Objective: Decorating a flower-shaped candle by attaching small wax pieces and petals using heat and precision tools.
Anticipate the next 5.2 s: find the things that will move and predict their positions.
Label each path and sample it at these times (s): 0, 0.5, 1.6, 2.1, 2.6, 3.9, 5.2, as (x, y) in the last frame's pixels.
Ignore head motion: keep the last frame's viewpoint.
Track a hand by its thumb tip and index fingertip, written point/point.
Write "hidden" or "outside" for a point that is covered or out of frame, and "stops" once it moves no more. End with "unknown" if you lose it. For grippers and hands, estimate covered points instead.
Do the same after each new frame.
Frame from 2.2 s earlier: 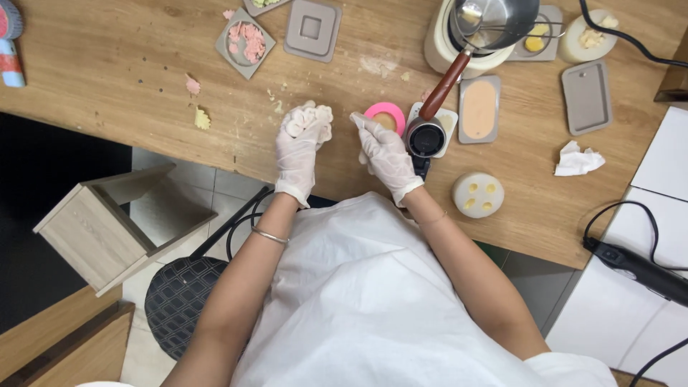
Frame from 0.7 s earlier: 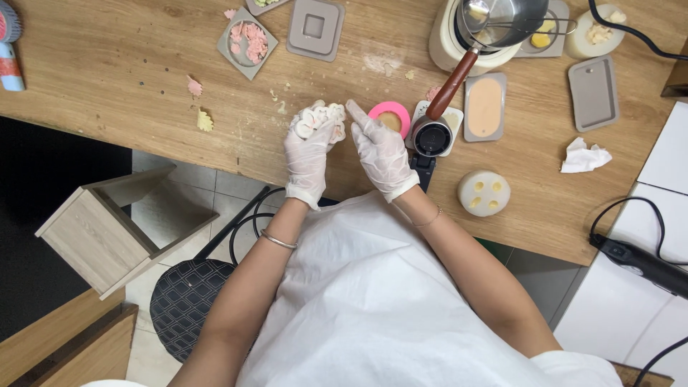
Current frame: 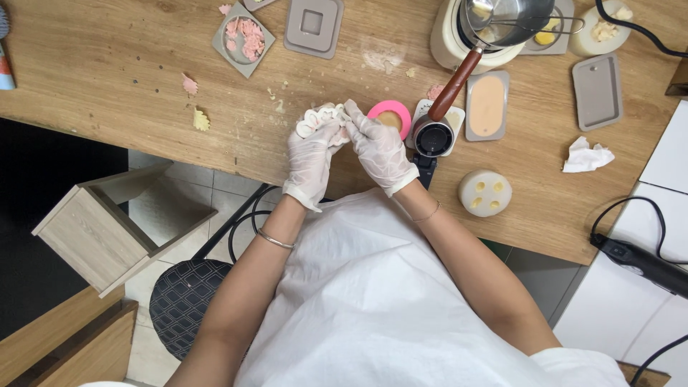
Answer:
white silicone flower mold: (324, 120) (325, 122) (328, 123) (332, 140) (330, 134) (335, 138) (322, 130)
yellow sculpting tool with white tips: hidden hidden (356, 120) (363, 138) (362, 135) (369, 129) (470, 162)
left hand: (335, 121)/(333, 107) (334, 124)/(328, 106) (336, 124)/(334, 108) (340, 138)/(347, 132) (337, 133)/(343, 126) (342, 134)/(349, 127) (329, 126)/(328, 119)
right hand: (349, 127)/(349, 103) (348, 127)/(348, 105) (354, 122)/(350, 111) (364, 144)/(357, 140) (360, 142)/(352, 130) (372, 131)/(355, 113) (469, 111)/(468, 117)

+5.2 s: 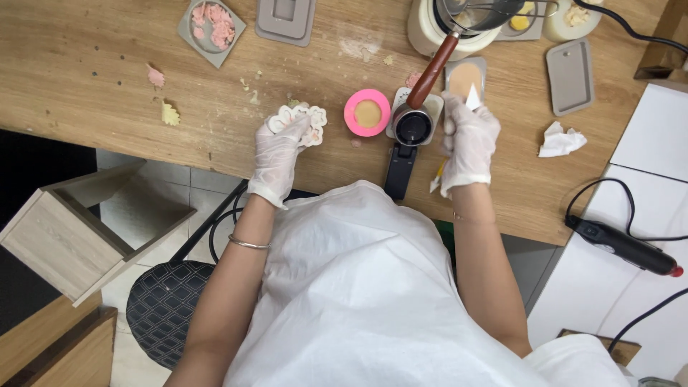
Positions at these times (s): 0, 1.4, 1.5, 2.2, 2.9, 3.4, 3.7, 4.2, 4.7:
white silicone flower mold: (300, 121) (335, 123) (333, 121) (335, 123) (322, 117) (304, 103) (300, 110) (296, 106) (302, 115)
yellow sculpting tool with white tips: (451, 148) (386, 148) (367, 153) (377, 153) (347, 125) (370, 163) (374, 152) (313, 101) (373, 173)
left hand: (307, 117)/(306, 109) (319, 112)/(326, 101) (315, 111)/(322, 103) (323, 117)/(327, 108) (312, 112)/(309, 110) (299, 98)/(304, 88) (293, 106)/(300, 102) (289, 104)/(291, 98) (299, 111)/(301, 95)
right hand: (449, 96)/(447, 103) (376, 160)/(380, 124) (363, 154)/(367, 128) (355, 146)/(364, 135) (340, 131)/(339, 114) (309, 123)/(309, 111) (311, 124)/(308, 109) (312, 107)/(318, 96) (309, 128)/(313, 121)

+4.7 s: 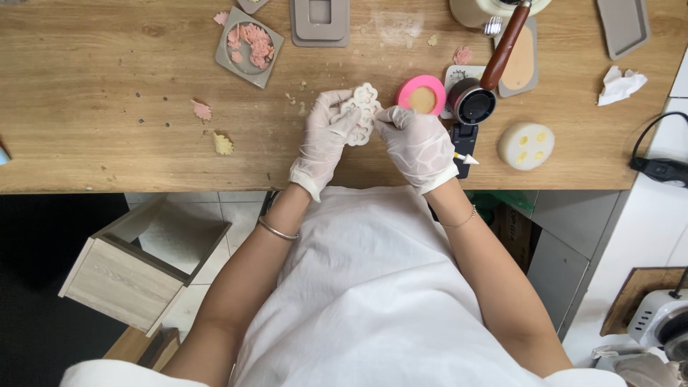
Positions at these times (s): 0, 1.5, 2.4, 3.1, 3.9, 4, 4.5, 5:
white silicone flower mold: (360, 113) (384, 109) (372, 110) (379, 114) (388, 114) (390, 112) (410, 114) (400, 96)
yellow sculpting tool with white tips: (455, 156) (402, 115) (398, 110) hidden hidden hidden (430, 116) hidden
left hand: (359, 109)/(354, 93) (379, 104)/(372, 92) (379, 102)/(376, 91) (386, 103)/(389, 91) (392, 103)/(386, 96) (394, 100)/(389, 84) (395, 88)/(398, 96) (387, 73)/(396, 77)
right hand: (377, 124)/(379, 116) (403, 116)/(407, 116) (399, 109)/(399, 102) (392, 107)/(394, 108) (398, 101)/(403, 107) (402, 101)/(405, 103) (407, 88)/(410, 93) (404, 81)/(406, 75)

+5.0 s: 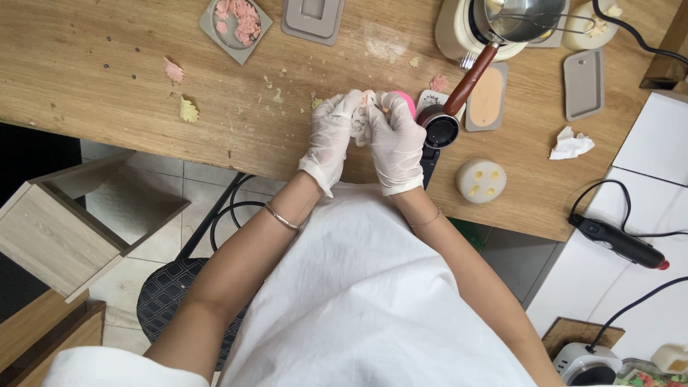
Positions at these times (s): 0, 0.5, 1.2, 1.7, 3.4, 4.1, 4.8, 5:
white silicone flower mold: (363, 118) (364, 119) (379, 141) (387, 132) (467, 183) stops
yellow sculpting tool with white tips: hidden hidden hidden (424, 152) (519, 225) stops
black handheld fan: (435, 143) (435, 143) (435, 143) (435, 143) (435, 143) (430, 136) (541, 175) (567, 187)
left hand: (356, 93)/(364, 100) (355, 98)/(364, 99) (354, 108)/(361, 108) (358, 98)/(346, 70) (419, 213)/(395, 183) (462, 174)/(425, 154) (594, 233)/(560, 204) (620, 251)/(585, 210)
right hand: (368, 106)/(372, 100) (368, 119)/(371, 118) (360, 121)/(368, 124) (394, 135)/(389, 125) unknown

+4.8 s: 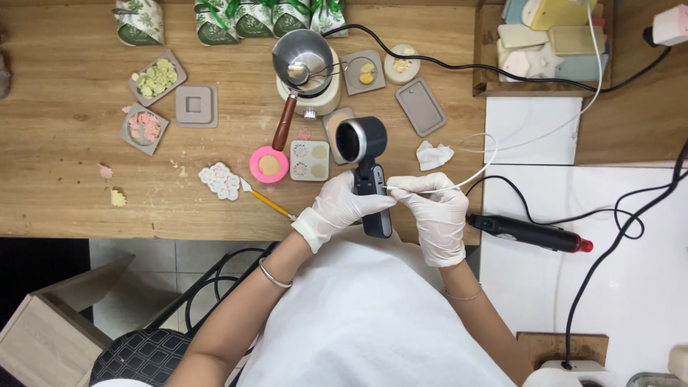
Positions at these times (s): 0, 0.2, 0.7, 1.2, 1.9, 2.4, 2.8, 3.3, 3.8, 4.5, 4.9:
black handheld fan: (368, 172) (385, 174) (393, 177) (410, 172) (419, 177) (416, 179) (407, 171) (406, 164) (408, 168) (416, 149) (416, 149)
white charging cable: (489, 161) (515, 167) (503, 169) (493, 177) (497, 148) stops
left hand: (390, 201)/(377, 189) (409, 209)/(388, 186) (422, 216)/(383, 196) (424, 215)/(393, 186) (344, 202)/(326, 204) (343, 204)/(325, 207) (343, 207)/(326, 209) (391, 175)/(388, 113) (403, 165)/(423, 124) (385, 183)/(378, 160) (274, 222)/(246, 215)
right hand: (397, 189)/(407, 186) (417, 197)/(422, 191) (416, 195)/(420, 182) (409, 192)/(411, 178) (418, 191)/(418, 175) (416, 194)/(417, 177) (412, 182)/(411, 170) (410, 172)/(415, 156) (428, 192)/(428, 188) (437, 194)/(431, 191) (337, 208)/(340, 204)

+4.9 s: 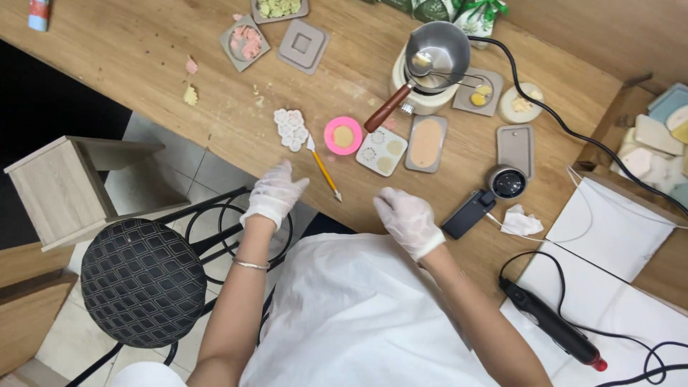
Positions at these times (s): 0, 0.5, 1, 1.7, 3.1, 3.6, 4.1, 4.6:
white silicone flower mold: (290, 129) (257, 108) (185, 31) (420, 142) (311, 148) (273, 116) (261, 104) (256, 102)
yellow sculpting tool with white tips: (325, 171) (288, 143) (286, 127) (496, 187) (345, 174) (299, 122) (290, 102) (282, 95)
left hand: (307, 181)/(283, 162) (285, 126)/(260, 110) (269, 95)/(282, 96) (401, 167)/(401, 157) (334, 161)/(343, 154) (309, 141)/(316, 136) (301, 129)/(303, 121) (299, 129)/(300, 119)
right hand: (377, 202)/(380, 200) (308, 157)/(312, 155) (337, 169)/(356, 156) (451, 187)/(448, 176) (356, 176)/(351, 169) (322, 135)/(319, 128) (315, 124)/(313, 116) (309, 120)/(308, 115)

